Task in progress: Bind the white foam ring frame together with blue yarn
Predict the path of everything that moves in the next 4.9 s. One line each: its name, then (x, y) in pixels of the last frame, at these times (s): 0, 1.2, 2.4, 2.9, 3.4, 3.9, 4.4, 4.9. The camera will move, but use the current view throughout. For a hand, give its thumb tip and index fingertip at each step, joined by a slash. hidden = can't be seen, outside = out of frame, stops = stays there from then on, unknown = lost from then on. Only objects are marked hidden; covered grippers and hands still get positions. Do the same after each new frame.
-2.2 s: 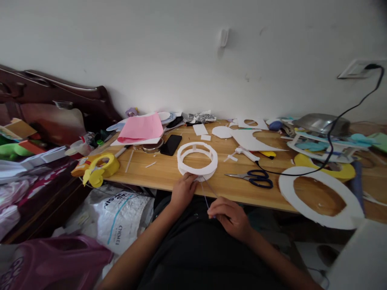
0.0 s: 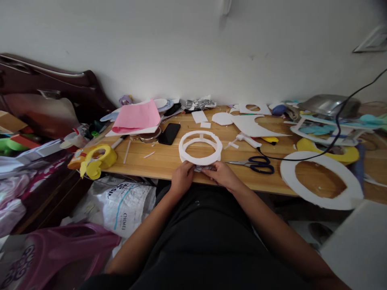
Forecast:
right hand: (200, 170)/(200, 168) (202, 165)/(206, 165) (204, 168)/(205, 161) stops

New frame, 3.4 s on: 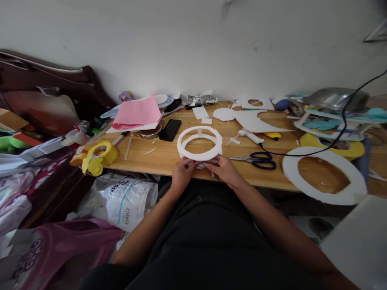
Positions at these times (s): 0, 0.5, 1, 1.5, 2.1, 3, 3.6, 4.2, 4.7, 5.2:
left hand: (199, 162)/(199, 161) (198, 163)/(197, 163) (197, 162)/(198, 163) (197, 164)/(201, 162) (196, 165)/(199, 161) (199, 160)/(199, 161) (196, 160)/(191, 163) (175, 165)/(171, 168) (190, 163)/(185, 167) (192, 163)/(187, 166)
right hand: (204, 164)/(203, 158) (204, 164)/(204, 158) (203, 161)/(205, 158) (205, 161)/(205, 157) (203, 162)/(204, 161) (202, 163)/(201, 163) stops

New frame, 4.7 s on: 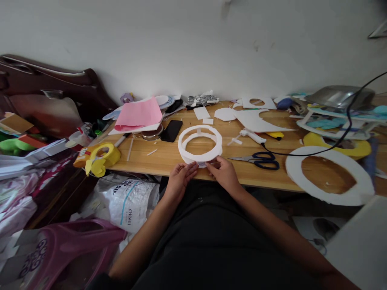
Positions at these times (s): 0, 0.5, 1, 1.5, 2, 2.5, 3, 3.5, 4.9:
white foam double-ring frame: (200, 145) (199, 146) (198, 145) (198, 146) (196, 146) (195, 146) (195, 146) (195, 146) (188, 151)
blue yarn: (202, 164) (201, 164) (200, 164) (202, 163) (198, 165) (198, 165) (198, 165) (199, 164) (190, 169)
left hand: (191, 164)/(187, 168) (193, 164)/(188, 167) (190, 164)/(185, 167) (175, 158)/(173, 161) (187, 163)/(183, 167) (192, 165)/(188, 168) (193, 166)/(189, 169) (194, 167)/(191, 170) (180, 167)/(177, 170)

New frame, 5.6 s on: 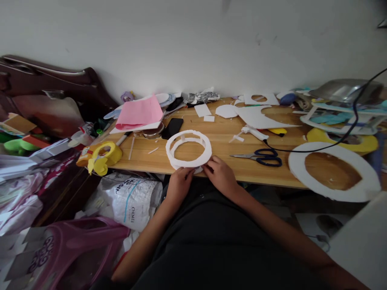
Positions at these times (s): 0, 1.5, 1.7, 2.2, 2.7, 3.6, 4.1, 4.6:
white foam double-ring frame: (189, 150) (208, 142) (205, 142) (204, 145) (208, 140) (203, 177) (217, 209) (221, 212)
blue yarn: (197, 170) (199, 158) (200, 160) (199, 162) (204, 158) (200, 177) (212, 208) (221, 213)
left hand: (193, 172)/(197, 172) (198, 167)/(200, 168) (208, 168)/(212, 170) (199, 177)/(210, 170) (197, 160)/(196, 150) (189, 194)/(195, 173) (206, 235)/(221, 211) (208, 210)/(219, 221)
right hand: (203, 166)/(201, 167) (207, 163)/(204, 156) (204, 166)/(201, 156) (208, 165)/(200, 162) (209, 159)/(202, 157) (220, 177)/(212, 177) (227, 204)/(213, 203) (217, 200)/(219, 201)

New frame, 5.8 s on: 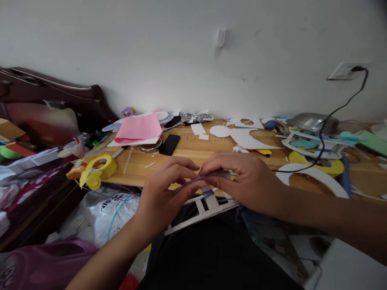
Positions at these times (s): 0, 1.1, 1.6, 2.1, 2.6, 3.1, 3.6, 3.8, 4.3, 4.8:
white foam double-ring frame: (203, 203) (200, 218) (208, 217) (209, 214) (208, 213) (209, 212) (208, 210) stops
blue yarn: (207, 192) (202, 210) (210, 209) (218, 208) (216, 205) (216, 206) (216, 207) (216, 207) (215, 203) (217, 208)
left hand: (204, 183)/(200, 183) (189, 213)/(214, 194) (203, 210)/(230, 199) (208, 207)/(225, 207) (211, 211)/(231, 195) (211, 211)/(228, 198) (208, 208)/(225, 187) (209, 207)/(227, 199) (207, 200)/(216, 202) (206, 202)/(220, 204)
right hand: (201, 179)/(198, 180) (230, 221)/(226, 227) unknown

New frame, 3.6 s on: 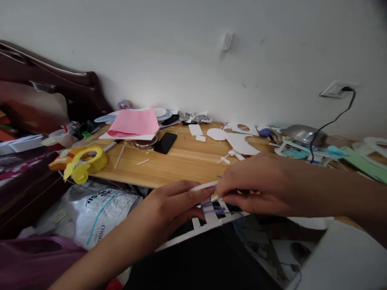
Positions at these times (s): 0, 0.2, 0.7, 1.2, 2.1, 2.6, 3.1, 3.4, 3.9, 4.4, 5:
blue yarn: (211, 211) (211, 211) (209, 207) (212, 212) (209, 203) (210, 204) (206, 199) (211, 207) (214, 206) (214, 209) (211, 206)
left hand: (202, 212)/(222, 191) (204, 211)/(224, 204) (201, 203)/(211, 205) (201, 205)/(215, 208) (196, 199)/(222, 194) (197, 198)/(222, 192) (195, 197)/(221, 188) (202, 205)/(221, 191) (204, 201)/(224, 192) (204, 209)/(224, 193) (199, 201)/(218, 190)

